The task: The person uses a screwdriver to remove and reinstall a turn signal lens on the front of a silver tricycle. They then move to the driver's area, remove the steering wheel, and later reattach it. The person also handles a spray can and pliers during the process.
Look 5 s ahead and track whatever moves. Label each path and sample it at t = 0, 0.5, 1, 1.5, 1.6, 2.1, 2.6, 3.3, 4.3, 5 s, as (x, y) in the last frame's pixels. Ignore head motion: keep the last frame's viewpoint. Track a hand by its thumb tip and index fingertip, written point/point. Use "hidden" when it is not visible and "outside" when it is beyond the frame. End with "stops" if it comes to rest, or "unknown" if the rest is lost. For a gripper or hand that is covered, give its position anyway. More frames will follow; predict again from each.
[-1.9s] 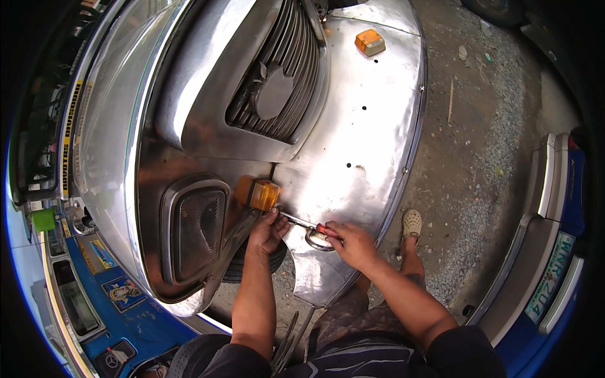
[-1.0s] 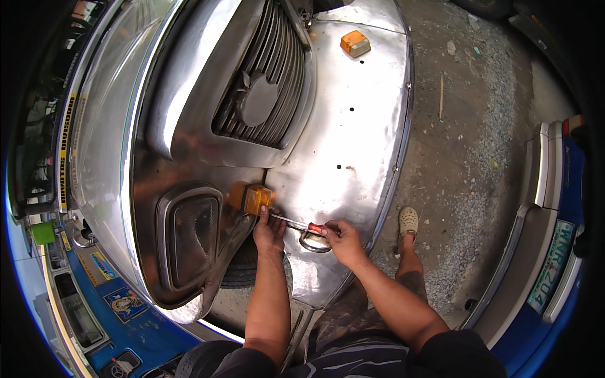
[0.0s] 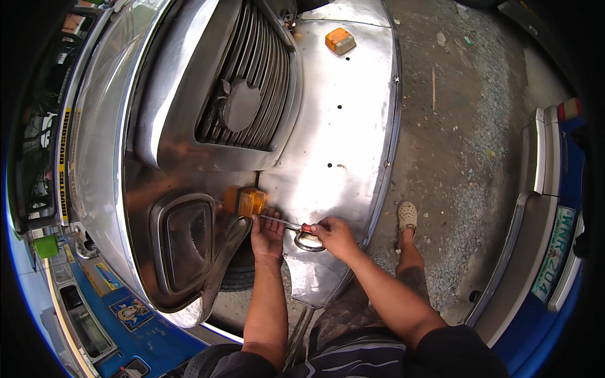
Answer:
red-handled screwdriver: (295, 225) (304, 210) (303, 207) (302, 211) (302, 208) (302, 209) (305, 207) (303, 206) (305, 209) (300, 213)
left hand: (254, 214)/(265, 208) (267, 202)/(267, 195) (268, 200)/(268, 194) (267, 199)/(270, 193) (268, 197)/(271, 192) (269, 196)/(273, 193) (264, 197)/(268, 193) (264, 199)/(267, 195) (259, 206)/(258, 206) (238, 202)/(246, 195)
right hand: (312, 229)/(318, 227) (318, 217)/(321, 210) (319, 214)/(322, 205) (317, 215)/(318, 213) (320, 209)/(323, 206) (320, 213)/(324, 212) (319, 210)/(324, 209) (318, 205)/(322, 210) (315, 217)/(319, 211) (304, 218)/(311, 218)

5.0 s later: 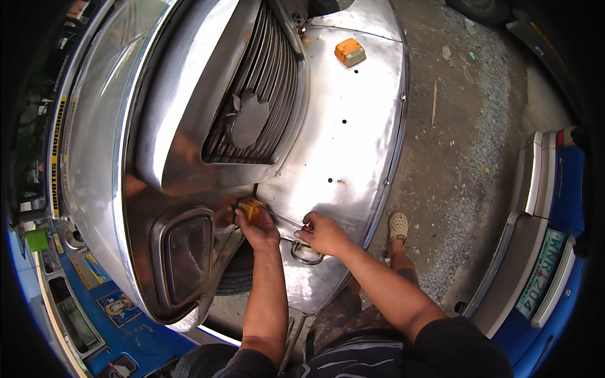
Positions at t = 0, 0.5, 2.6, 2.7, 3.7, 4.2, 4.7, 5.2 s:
red-handled screwdriver: (297, 225) (294, 222) (336, 32) (334, 32) (315, 29) (355, 45) (346, 33) (343, 34)
amber turn signal lens: (350, 52) (350, 52) (322, 37) (320, 36) (300, 41) (301, 45) stops
left hand: (235, 210)/(243, 202) (235, 209)/(245, 203) (341, 48)/(311, 42) (340, 45)/(308, 43) (297, 45)/(308, 48) (292, 44)/(309, 53) (287, 44)/(305, 48) (288, 44)/(306, 49)
right hand: (301, 230)/(307, 230) (296, 230)/(302, 226) (324, 32)/(328, 42) (323, 32)/(324, 40) (305, 34)/(307, 39) (369, 52)/(362, 45) (361, 37)/(352, 35) (358, 37)/(350, 36)

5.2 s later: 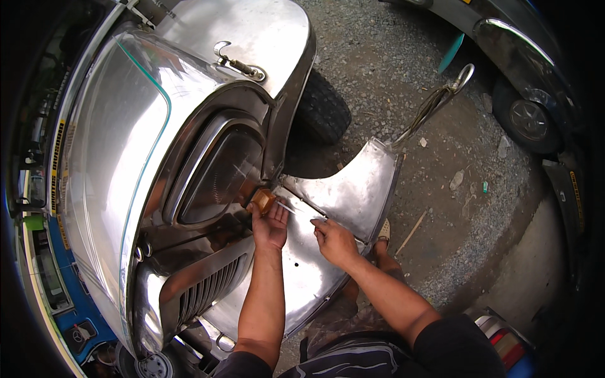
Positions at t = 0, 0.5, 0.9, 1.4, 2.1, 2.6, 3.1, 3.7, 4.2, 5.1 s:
red-handled screwdriver: (305, 218) (306, 216) (307, 218) (307, 221) (305, 219) (296, 236) (296, 236) (294, 238) (296, 240) (399, 264)
left hand: (250, 201)/(274, 198) (250, 200)/(273, 198) (250, 201)/(272, 200) (249, 201)/(260, 202) (249, 202)/(263, 201) (264, 219)/(268, 214) (263, 219)/(266, 214) (263, 218)/(267, 213) (269, 217)/(273, 214) (293, 295)/(287, 290)
right hand: (317, 231)/(312, 222) (321, 228)/(317, 218) (317, 228)/(324, 220) (312, 229)/(320, 228) (311, 228)/(318, 230) (305, 247)/(309, 247) (303, 246)/(307, 244) (300, 248)/(307, 248) (299, 247)/(306, 246) (407, 274)/(414, 264)

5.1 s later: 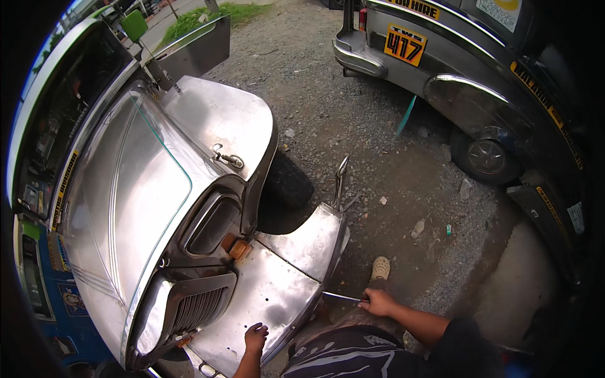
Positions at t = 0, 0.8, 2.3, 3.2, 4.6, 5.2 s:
red-handled screwdriver: (352, 299) (436, 200) hidden (221, 33) (158, 105) (159, 103)
left hand: (266, 327)/(262, 324) (351, 241)/(350, 237) (197, 42)/(189, 47) (185, 50)/(171, 51) (192, 49)/(194, 48) (188, 48)/(190, 48)
right hand: (359, 306)/(366, 298) (443, 209)/(445, 208) (312, 44)/(317, 45) (227, 31)/(226, 32) (158, 101)/(158, 105) (186, 106)/(183, 114)

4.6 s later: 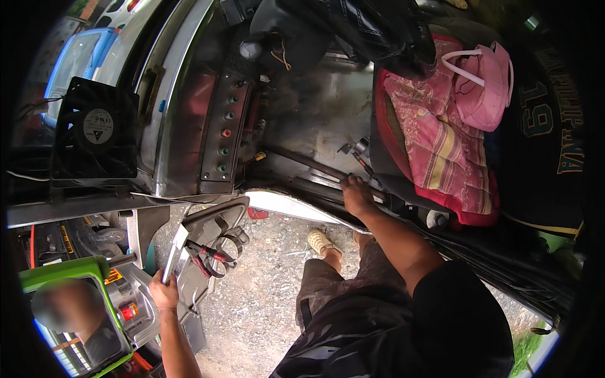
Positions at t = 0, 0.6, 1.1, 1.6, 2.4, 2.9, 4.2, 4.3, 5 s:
red-handled screwdriver: (338, 181) (350, 190) stops
spray can: hidden hidden (258, 214) (321, 248) (345, 231) (331, 202) (289, 150) (291, 142) (293, 161)
black spray can cap: hidden hidden (266, 207) (287, 267) (187, 275) (157, 271) stops
left hand: (171, 273)/(165, 271) (172, 276)/(165, 272) (174, 274)/(165, 270) (304, 305)/(289, 273) (174, 270)/(177, 261) (136, 270)/(141, 259) stops
right hand: (347, 192)/(345, 183) (248, 196)/(249, 181) (264, 221)/(275, 206) (305, 277)/(293, 245) (341, 222)/(333, 178) (309, 197)/(311, 154) (270, 128)/(287, 102) (272, 118)/(287, 91) (272, 140)/(288, 113)

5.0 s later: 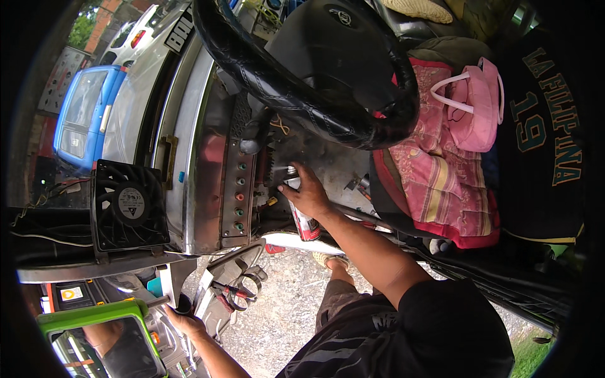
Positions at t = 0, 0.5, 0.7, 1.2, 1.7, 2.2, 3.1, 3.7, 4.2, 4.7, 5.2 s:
spray can: (302, 205) (294, 188) (300, 209) (299, 215) (301, 188) (316, 262) (329, 292) (321, 251) (325, 184) hidden hidden
black spray can cap: (181, 305) (179, 303) (178, 304) (179, 304) (178, 303) (223, 322) (317, 284) (304, 251) (319, 174) hidden hidden
left hand: (163, 306)/(166, 298) (160, 305)/(164, 296) (161, 304)/(165, 295) (162, 305)/(165, 296) (162, 305)/(163, 296) (221, 325)/(211, 312) (326, 280)/(312, 268) (328, 257)/(281, 233) (286, 196)/(219, 167) (282, 169)/(255, 138) (283, 161)/(256, 139)
right hand: (281, 187)/(293, 161) (283, 162)/(298, 145) (283, 189)/(297, 166) (278, 203)/(286, 176) (278, 172)/(289, 145) (312, 275)/(306, 231) (328, 306)/(311, 260) (314, 258)/(298, 229) (313, 185)/(325, 164) (348, 203)/(351, 168) (376, 168)/(376, 159)

